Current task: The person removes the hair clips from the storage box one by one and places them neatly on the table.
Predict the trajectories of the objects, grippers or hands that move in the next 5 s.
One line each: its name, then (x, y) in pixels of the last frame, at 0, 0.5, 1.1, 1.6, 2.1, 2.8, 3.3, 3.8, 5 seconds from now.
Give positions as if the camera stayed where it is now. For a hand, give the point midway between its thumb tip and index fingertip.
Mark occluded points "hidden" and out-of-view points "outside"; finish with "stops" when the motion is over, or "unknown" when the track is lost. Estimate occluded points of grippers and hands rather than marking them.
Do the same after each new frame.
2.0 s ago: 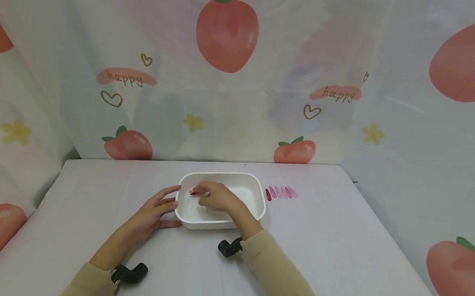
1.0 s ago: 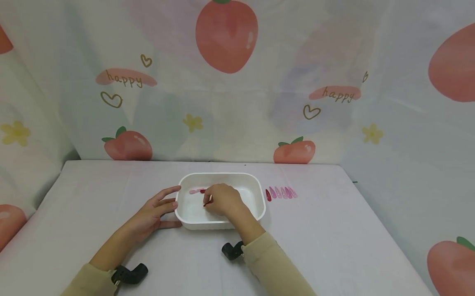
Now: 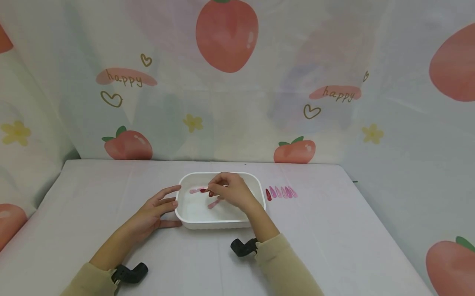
dark red hair clip: (212, 194) (221, 193) (238, 192) (264, 182) (288, 178) (298, 186) (298, 191) (300, 190) (296, 191)
right hand: (218, 187) (226, 183) (242, 182) (269, 176) (295, 173) (304, 180) (304, 185) (306, 186) (309, 193)

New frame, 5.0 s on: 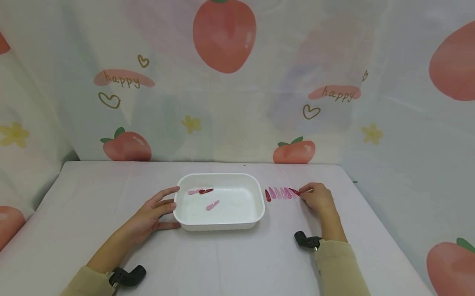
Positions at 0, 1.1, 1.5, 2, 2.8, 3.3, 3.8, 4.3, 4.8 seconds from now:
light pink hair clip: (212, 206) (212, 206) (212, 206) (212, 206) (214, 204) (215, 203) (203, 214) (204, 216) (206, 198)
right hand: (309, 194) (291, 174) (267, 178) (232, 184) (213, 204) (218, 206) (217, 203) (211, 213) (213, 200)

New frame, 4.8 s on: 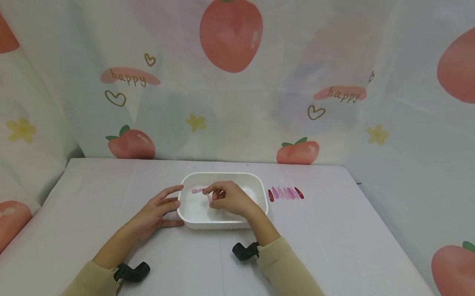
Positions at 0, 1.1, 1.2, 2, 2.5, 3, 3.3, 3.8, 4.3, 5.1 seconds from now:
light pink hair clip: (210, 197) (252, 186) (255, 185) (301, 182) (305, 190) (306, 192) stops
right hand: (217, 199) (256, 184) (260, 183) (306, 174) (313, 184) (315, 186) (311, 179) (273, 173) (228, 178) (215, 193)

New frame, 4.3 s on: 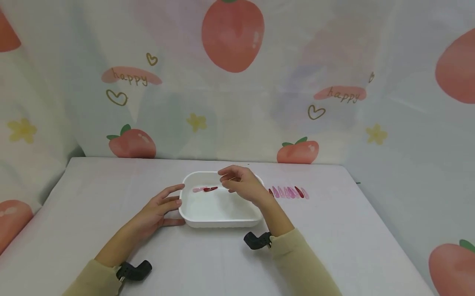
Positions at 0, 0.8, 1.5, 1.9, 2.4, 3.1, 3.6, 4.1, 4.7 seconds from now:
dark red hair clip: (210, 189) (212, 193) hidden hidden (226, 196) (233, 186) (238, 182) (252, 176) (268, 177)
right hand: (229, 178) (216, 193) (228, 200) (229, 200) (232, 192) (240, 181) (246, 178) (259, 172) (274, 173)

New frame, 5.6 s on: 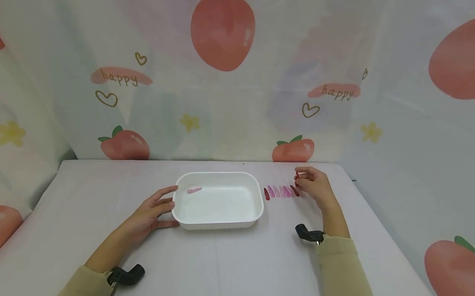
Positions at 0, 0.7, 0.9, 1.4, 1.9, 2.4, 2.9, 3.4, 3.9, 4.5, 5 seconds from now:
dark red hair clip: (297, 178) (307, 187) (307, 189) (304, 191) stops
right hand: (305, 174) (314, 181) (314, 182) (314, 184) (308, 174) (285, 172) (267, 174) (247, 176) (209, 188) (200, 190) (200, 202)

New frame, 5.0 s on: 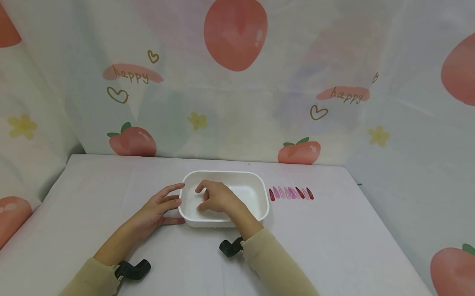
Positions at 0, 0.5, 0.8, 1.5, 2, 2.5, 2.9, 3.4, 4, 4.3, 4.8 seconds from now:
light pink hair clip: (201, 192) (200, 194) (202, 201) (217, 189) (231, 186) (247, 187) (261, 185) (290, 181) (311, 185) (317, 187) (318, 193)
right hand: (206, 201) (208, 201) (211, 197) (224, 188) (238, 184) (253, 184) (267, 183) (296, 178) (317, 179) (323, 181) (324, 188)

